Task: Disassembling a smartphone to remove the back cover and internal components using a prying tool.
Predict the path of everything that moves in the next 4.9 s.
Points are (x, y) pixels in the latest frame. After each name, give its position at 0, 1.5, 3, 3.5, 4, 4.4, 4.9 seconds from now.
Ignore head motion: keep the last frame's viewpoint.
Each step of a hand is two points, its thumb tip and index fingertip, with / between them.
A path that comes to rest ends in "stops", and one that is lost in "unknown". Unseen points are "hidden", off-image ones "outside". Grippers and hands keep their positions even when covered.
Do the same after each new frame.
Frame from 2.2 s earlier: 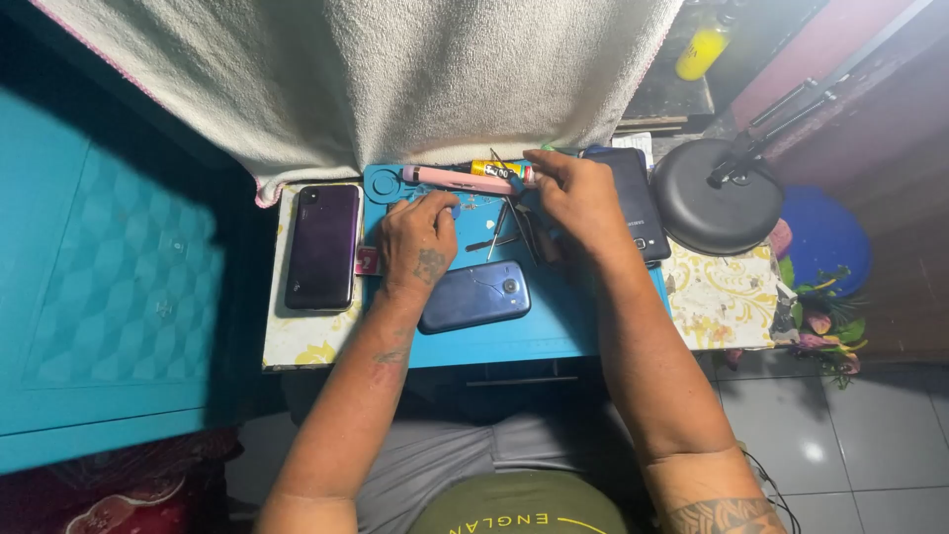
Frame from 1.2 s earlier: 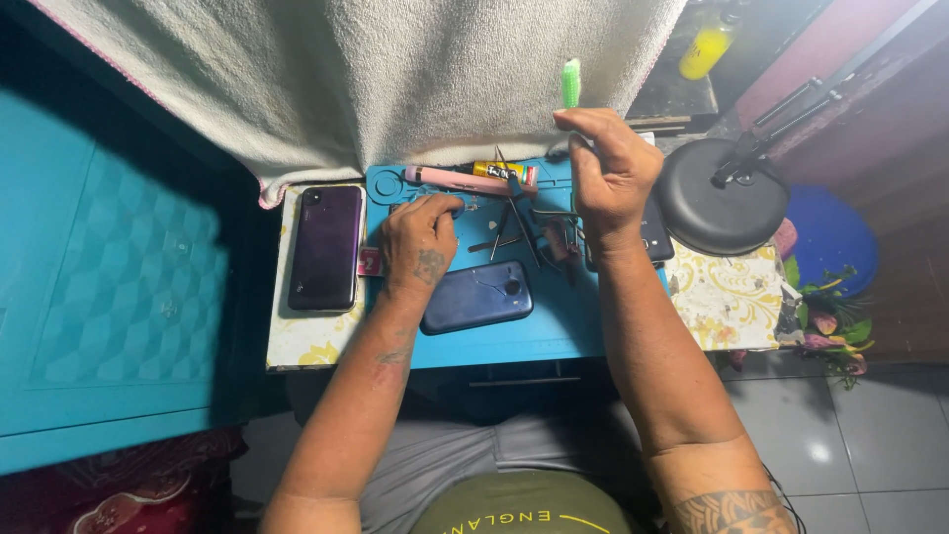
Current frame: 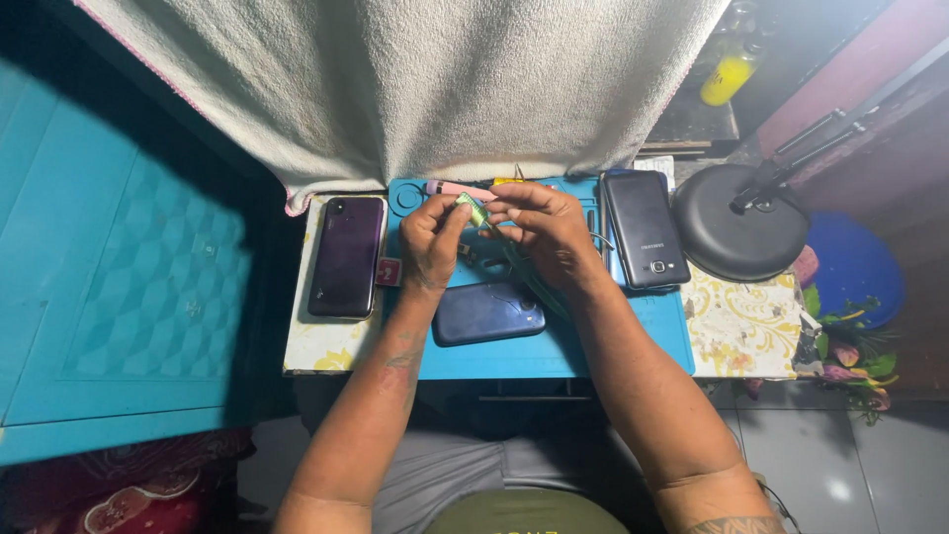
green toothbrush: (501, 245) (498, 202) (500, 196) (490, 218) (491, 218) (492, 214) (495, 212)
blue plastic pry pick: (463, 209) (458, 194) (458, 193) (445, 194) stops
left hand: (465, 205)/(470, 210) (448, 196)/(424, 167) (444, 198)/(414, 158) (435, 197)/(405, 160) stops
right hand: (506, 216)/(492, 192) (507, 216)/(498, 192) (508, 210)/(502, 190) (497, 225)/(484, 209) (497, 225)/(486, 211) (500, 222)/(487, 203) (502, 222)/(487, 201)

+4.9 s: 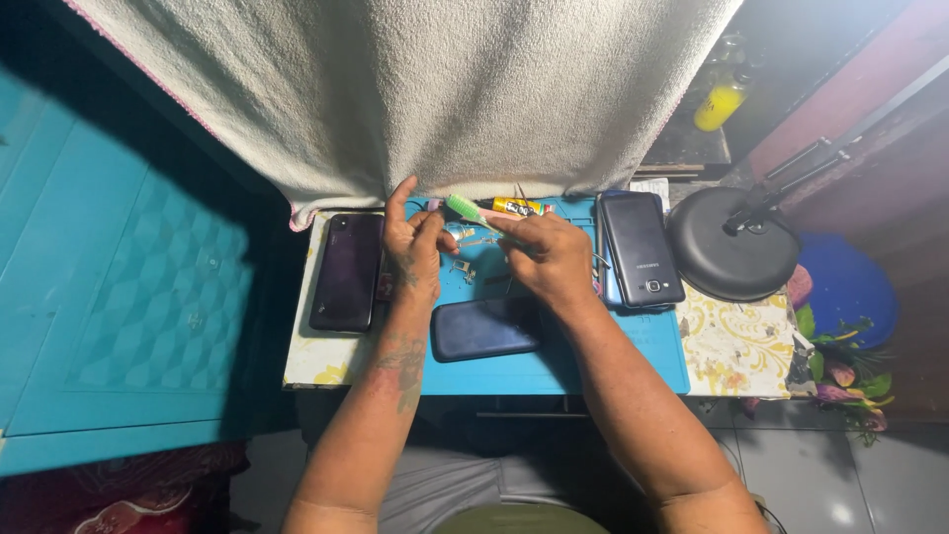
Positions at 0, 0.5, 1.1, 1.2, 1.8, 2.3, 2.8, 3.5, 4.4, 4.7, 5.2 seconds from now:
left hand: (438, 215)/(412, 180) (437, 214)/(426, 188) (430, 212)/(425, 192) (433, 212)/(423, 188) (439, 220)/(447, 207) (445, 211)/(445, 212) (450, 215)/(447, 219) (441, 212)/(441, 218) (443, 212)/(442, 216) (428, 207)/(430, 213) (447, 212)/(448, 221)
right hand: (501, 240)/(488, 220) (506, 235)/(493, 217) (509, 240)/(497, 223) (508, 240)/(497, 223) (511, 231)/(505, 208) (497, 239)/(486, 215) (501, 241)/(490, 224) (500, 242)/(490, 223) (494, 239)/(487, 224) (491, 248)/(483, 236) (501, 230)/(494, 216)

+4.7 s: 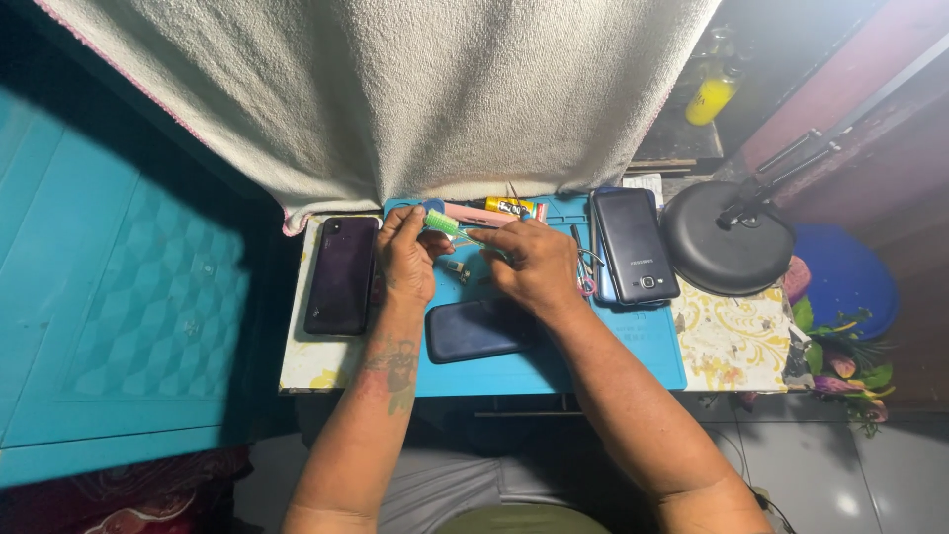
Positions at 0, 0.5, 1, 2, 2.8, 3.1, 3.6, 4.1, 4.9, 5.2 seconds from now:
green toothbrush: (486, 245) (493, 228) (519, 208) (548, 225) (540, 198) stops
blue plastic pry pick: (432, 208) (449, 215) (448, 215) (472, 227) (495, 230) (496, 231) (488, 237) (492, 232) stops
left hand: (420, 209)/(422, 215) (439, 214)/(440, 222) (436, 212)/(437, 218) (462, 222)/(465, 224) (488, 243)/(486, 241) (506, 339)/(486, 307) (506, 358)/(489, 306) (500, 357)/(486, 296) stops
right hand: (483, 249)/(474, 237) (492, 231)/(485, 217) (518, 214)/(514, 184) (559, 207)/(558, 187) (502, 232)/(504, 228) (501, 233)/(501, 228) (494, 237)/(495, 233) (497, 234)/(497, 231) stops

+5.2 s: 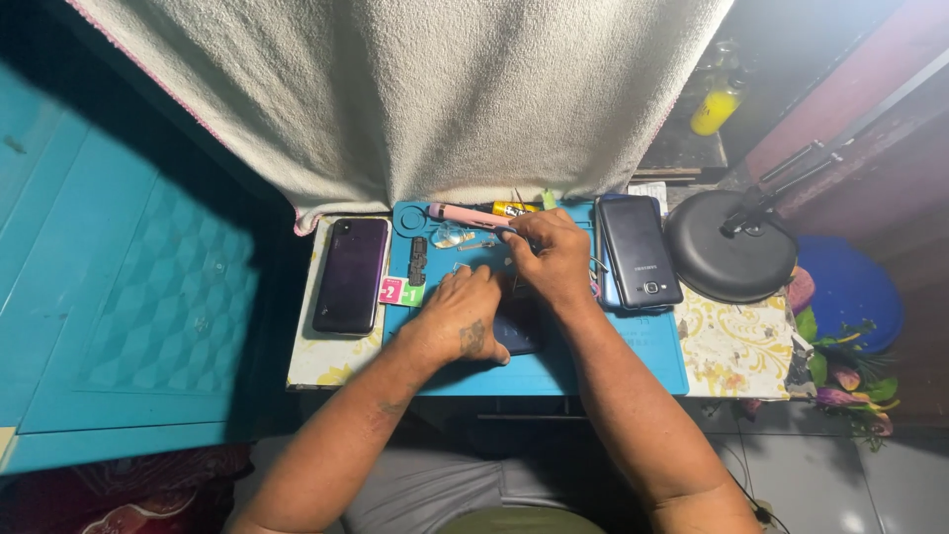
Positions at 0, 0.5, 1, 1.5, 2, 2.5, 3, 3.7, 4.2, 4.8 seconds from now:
blue plastic pry pick: (503, 231) (503, 231) (527, 216) (510, 226) (510, 219) (512, 196) (517, 203) stops
dark blue smartphone: (489, 328) (491, 326) (467, 260) (473, 235) (474, 239) (478, 232) (479, 242) stops
left hand: (508, 360)/(489, 301) (513, 364)/(494, 309) (483, 255)/(475, 223) (488, 221)/(468, 206) (487, 223)/(468, 205) (490, 218)/(474, 193) (498, 221)/(485, 201) stops
right hand: (506, 231)/(510, 230) (506, 231)/(510, 230) (530, 213)/(529, 217) (514, 227)/(514, 228) (514, 216)/(509, 223) (513, 194)/(507, 205) (515, 200)/(514, 210) (518, 203)/(515, 213) (522, 200)/(517, 213) (517, 207)/(517, 217)

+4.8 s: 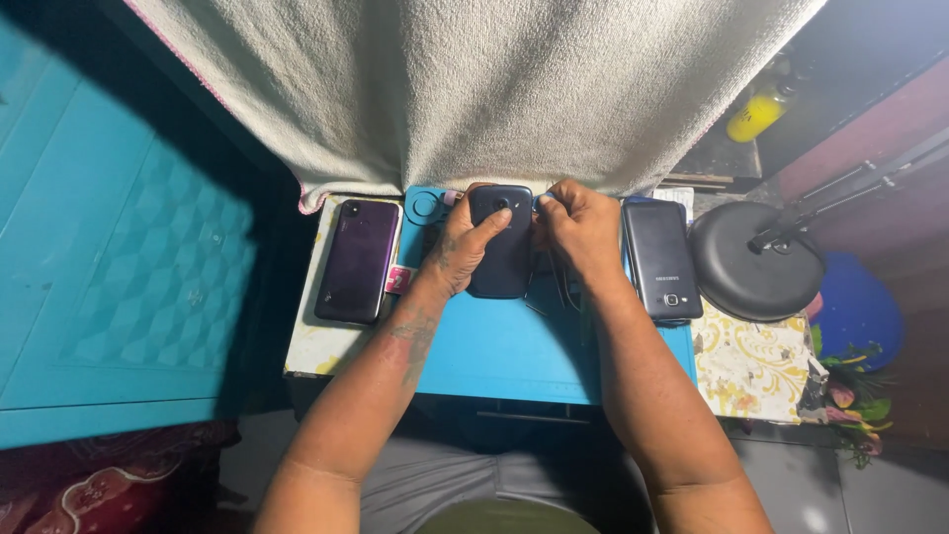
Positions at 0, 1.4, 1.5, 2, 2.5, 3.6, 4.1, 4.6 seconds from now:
blue plastic pry pick: (544, 200) (537, 212) (536, 215) (536, 220) (539, 221) (526, 228) (525, 234) (516, 235)
dark blue smartphone: (498, 242) (495, 242) (496, 241) (496, 243) (498, 243) (484, 227) (483, 228) (475, 221)
left hand: (517, 211)/(508, 201) (511, 207)/(507, 205) (510, 208)/(506, 204) (513, 210)/(507, 208) (516, 212)/(509, 209) (493, 190)/(484, 190) (492, 190)/(485, 192) (483, 181)/(477, 178)
right hand: (538, 203)/(537, 214) (531, 219)/(536, 233) (530, 224)/(534, 236) (533, 226)/(539, 239) (537, 226)/(542, 241) (522, 234)/(524, 248) (523, 241)/(527, 258) (516, 243)/(520, 258)

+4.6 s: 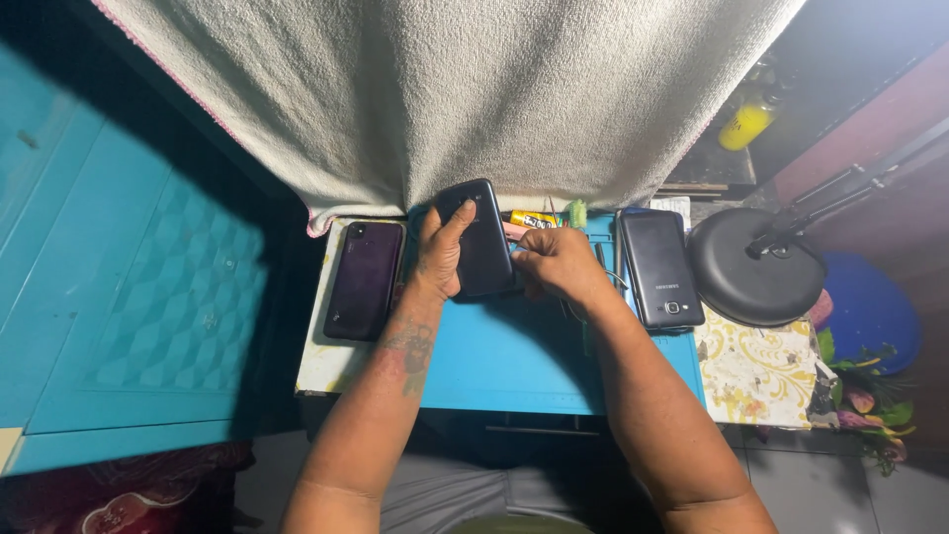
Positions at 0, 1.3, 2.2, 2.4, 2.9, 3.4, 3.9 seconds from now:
blue plastic pry pick: (515, 251) (514, 233) (542, 214) (548, 211) (541, 220) (535, 234) (536, 240)
dark blue smartphone: (474, 239) (458, 225) (475, 208) (481, 215) (492, 270) (502, 296) (513, 306)
left hand: (480, 200)/(475, 197) (436, 187)/(434, 192) (437, 191)/(456, 182) (442, 204)/(462, 199) (462, 263)/(465, 252) (490, 297)/(507, 272) (518, 304)/(535, 269)
right hand: (515, 259)/(519, 273) (508, 239)/(501, 233) (532, 218)/(532, 204) (537, 214)/(538, 202) (529, 228)/(528, 216) (524, 246)/(522, 233) (521, 253)/(518, 239)

